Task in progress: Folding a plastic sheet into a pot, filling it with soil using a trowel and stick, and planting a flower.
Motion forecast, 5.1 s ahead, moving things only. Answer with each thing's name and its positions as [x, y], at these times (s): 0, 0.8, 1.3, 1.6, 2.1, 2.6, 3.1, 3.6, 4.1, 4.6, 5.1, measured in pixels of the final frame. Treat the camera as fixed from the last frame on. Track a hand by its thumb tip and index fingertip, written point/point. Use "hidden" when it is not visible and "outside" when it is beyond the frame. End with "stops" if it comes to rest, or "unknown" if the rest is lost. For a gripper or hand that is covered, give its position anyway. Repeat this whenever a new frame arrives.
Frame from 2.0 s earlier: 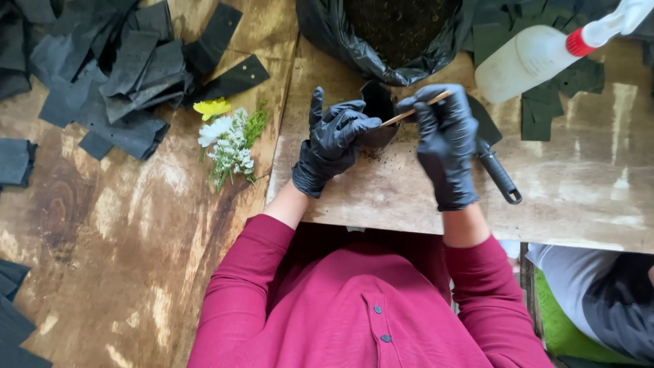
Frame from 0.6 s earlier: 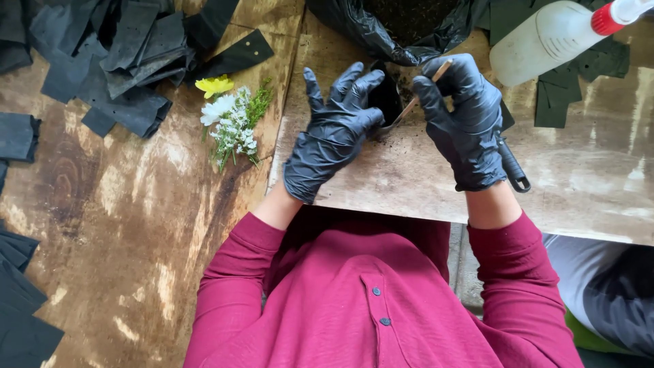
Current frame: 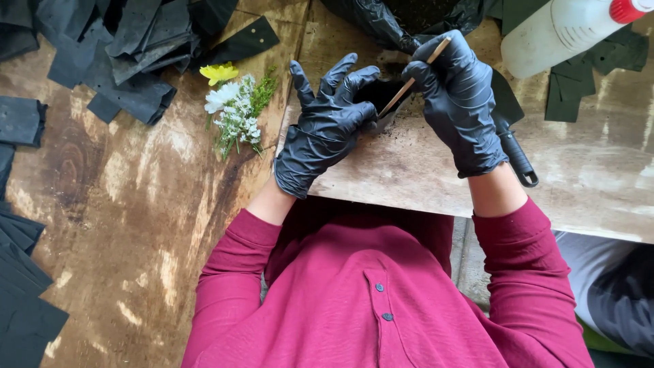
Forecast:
small black plastic pot: [380, 104] [368, 115] [371, 117] [383, 109] [384, 105] [383, 104] [383, 102] [383, 99] [385, 98] [387, 97] [385, 91]
thin wooden stick: [414, 79] [409, 93] [450, 109] [426, 119] [428, 92] [416, 78] [396, 89] [414, 97] [457, 108] [435, 116] [435, 116]
black garden trowel: [504, 131] [504, 131] [504, 131] [504, 131] [504, 131] [504, 131] [504, 131] [504, 131] [504, 131] [504, 131] [497, 113]
left hand: [365, 113]/[371, 119] [358, 129]/[372, 128] [365, 148]/[307, 102] [381, 120]/[358, 70] [374, 132]/[370, 66] [376, 132]/[369, 68] [379, 137]/[364, 64] [380, 138]/[366, 62] [376, 131]/[365, 65] [374, 137]/[370, 63] [372, 124]/[362, 65]
right hand: [417, 60]/[418, 61] [411, 70]/[414, 71] [470, 96]/[479, 96] [428, 111]/[430, 112] [428, 85]/[423, 87] [420, 66]/[417, 71] [399, 85]/[396, 84] [430, 90]/[431, 92] [472, 114]/[476, 117] [464, 163]/[449, 131] [527, 147]/[547, 146]

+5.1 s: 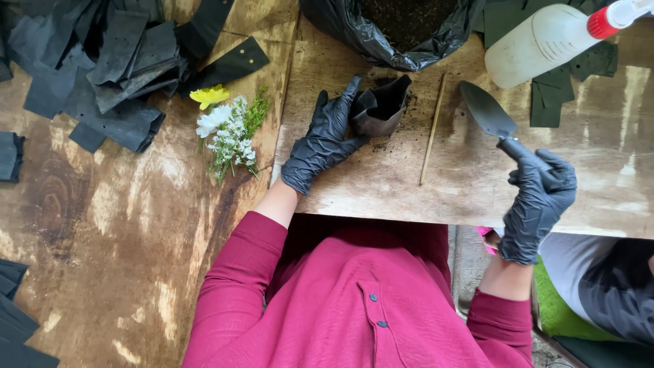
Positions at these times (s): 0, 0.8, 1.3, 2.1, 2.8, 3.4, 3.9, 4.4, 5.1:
small black plastic pot: [379, 106] [381, 106] [382, 104] [381, 108] [386, 106] [389, 106] [386, 106] [393, 95] [395, 97]
black garden trowel: [507, 139] [433, 38] [441, 33] [486, 125] [481, 108] [519, 36] [468, 31] [461, 30] [480, 39]
left hand: [367, 138]/[355, 82] [369, 136]/[358, 81] [371, 137]/[358, 80] [367, 109]/[380, 92] [368, 121]/[377, 115] [396, 93]/[381, 78] [376, 122]/[372, 67] [378, 122]/[374, 84] [391, 78]/[366, 81]
right hand: [520, 155]/[538, 153] [463, 48]/[475, 40] [476, 54]/[487, 45] [539, 135]/[546, 127] [526, 90]/[534, 85] [529, 60]/[549, 49] [475, 48]/[487, 34] [481, 38]/[493, 31] [520, 55]/[528, 49]

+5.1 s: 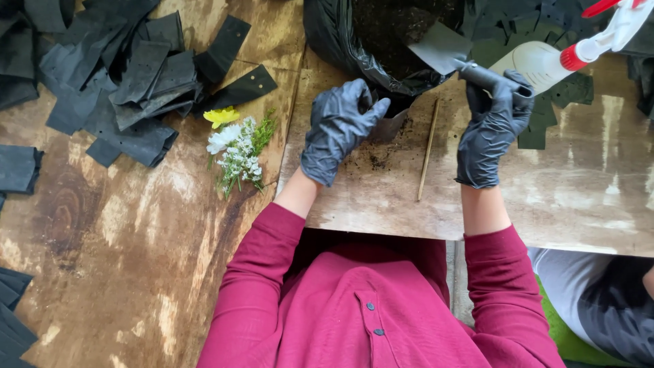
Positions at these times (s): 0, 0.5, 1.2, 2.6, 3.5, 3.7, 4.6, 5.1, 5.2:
small black plastic pot: [390, 118] [382, 124] [379, 139] [385, 117] [385, 114] [384, 121] [377, 124] [379, 111] [376, 111]
black garden trowel: [462, 66] [487, 126] [467, 150] [449, 69] [470, 88] [480, 114] [446, 124] [456, 78] [448, 75]
left hand: [387, 101]/[364, 103] [379, 135]/[360, 149] [369, 117]/[361, 126] [368, 138]/[369, 100] [369, 110]/[367, 89] [367, 121]/[363, 102] [365, 101]/[359, 107] [369, 109]/[357, 80] [368, 142]/[354, 91]
right hand: [501, 83]/[508, 77] [540, 142]/[547, 134] [516, 159]/[524, 149] [480, 76]/[486, 72] [512, 106]/[518, 101] [525, 131]/[531, 123] [467, 141]/[480, 128] [480, 93]/[490, 85] [473, 85]/[482, 80]

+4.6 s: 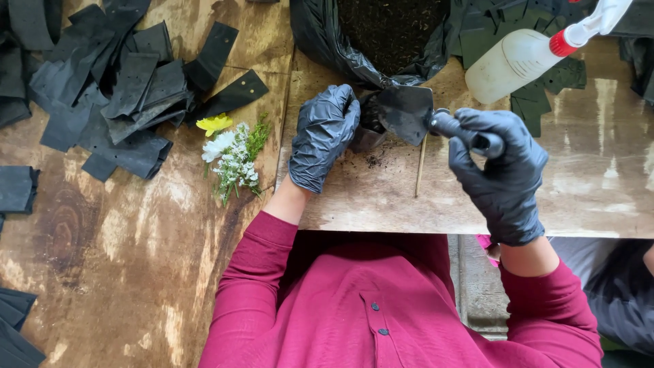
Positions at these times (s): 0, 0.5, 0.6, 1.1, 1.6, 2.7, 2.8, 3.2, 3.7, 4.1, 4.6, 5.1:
small black plastic pot: [369, 123] [369, 110] [367, 110] [369, 109] [379, 107] [367, 125] [367, 126] [371, 125] [373, 125] [388, 143] [393, 147] [395, 159]
thin wooden stick: [423, 149] [423, 149] [423, 149] [423, 149] [423, 149] [423, 149] [423, 149] [423, 149] [423, 149] [458, 176] [442, 144] [427, 147]
black garden trowel: [435, 121] [443, 73] [435, 70] [424, 63] [462, 75] [443, 119] [435, 120] [435, 53] [412, 64] stops
left hand: [356, 101]/[350, 107] [359, 109]/[346, 80] [361, 141]/[344, 91] [369, 135]/[356, 94] [374, 121]/[366, 119] [349, 108]/[354, 98] [351, 109]/[354, 98] [349, 104]/[344, 94] [374, 149]/[367, 104] [388, 162]/[386, 106] [393, 164]/[379, 174] [402, 126]/[395, 122]
right hand: [458, 135]/[470, 122] [469, 86]/[478, 77] [461, 78]/[470, 73] [457, 67]/[467, 69] [501, 90]/[505, 86] [486, 131]/[491, 117] [469, 131]/[475, 121] [445, 79]/[459, 65] [448, 152]/[435, 136] [462, 182]/[446, 174] [472, 143]/[480, 140] [438, 147]/[445, 148]

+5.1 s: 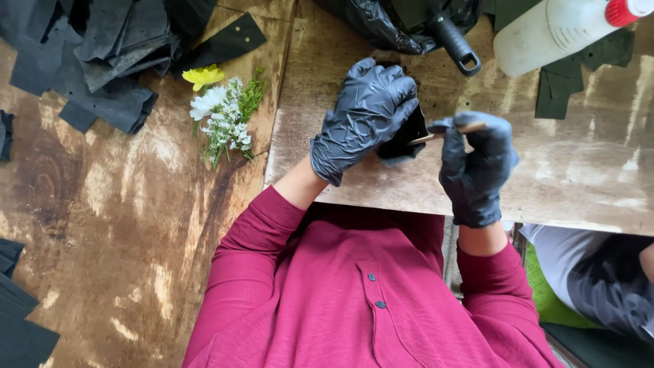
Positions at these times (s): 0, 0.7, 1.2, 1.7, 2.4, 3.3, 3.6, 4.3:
small black plastic pot: [404, 135] [401, 112] [403, 113] [386, 120] [393, 122] [377, 112] [370, 117] [382, 106]
thin wooden stick: [446, 133] [447, 118] [459, 113] [419, 98] [463, 80] [425, 106] [391, 119] [438, 108]
left hand: [416, 98]/[410, 92] [383, 121]/[387, 91] [388, 102]/[385, 90] [383, 83]/[380, 80] [422, 69]/[437, 46] [374, 141]/[368, 125] [365, 118]/[369, 102] [369, 114]/[375, 103]
right hand: [455, 128]/[462, 130] [444, 112]/[455, 109] [451, 108]/[462, 106] [411, 100]/[416, 95] [445, 82]/[453, 74] [412, 87]/[427, 89] [379, 104]/[383, 106] [415, 90]/[425, 91]

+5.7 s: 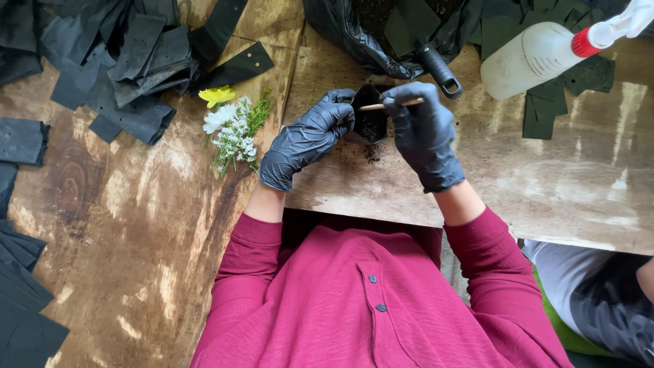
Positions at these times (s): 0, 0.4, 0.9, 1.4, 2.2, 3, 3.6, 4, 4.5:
thin wooden stick: [391, 104] [401, 90] [417, 99] [402, 96] [431, 109] [398, 100] [407, 109] [420, 111] [409, 97]
left hand: [349, 126]/[363, 107] [335, 126]/[356, 91] [371, 143]/[367, 73] [386, 141]/[380, 66] [374, 146]/[366, 73] [362, 124]/[366, 117] [369, 148]/[351, 71] [368, 144]/[362, 74] [373, 146]/[363, 73]
right hand: [388, 92]/[394, 94] [404, 81]/[409, 83] [415, 83]/[420, 91] [400, 83]/[407, 90] [428, 94]/[437, 100] [398, 88]/[400, 88] [411, 101]/[419, 103] [419, 110]/[425, 116] [405, 90]/[403, 94]

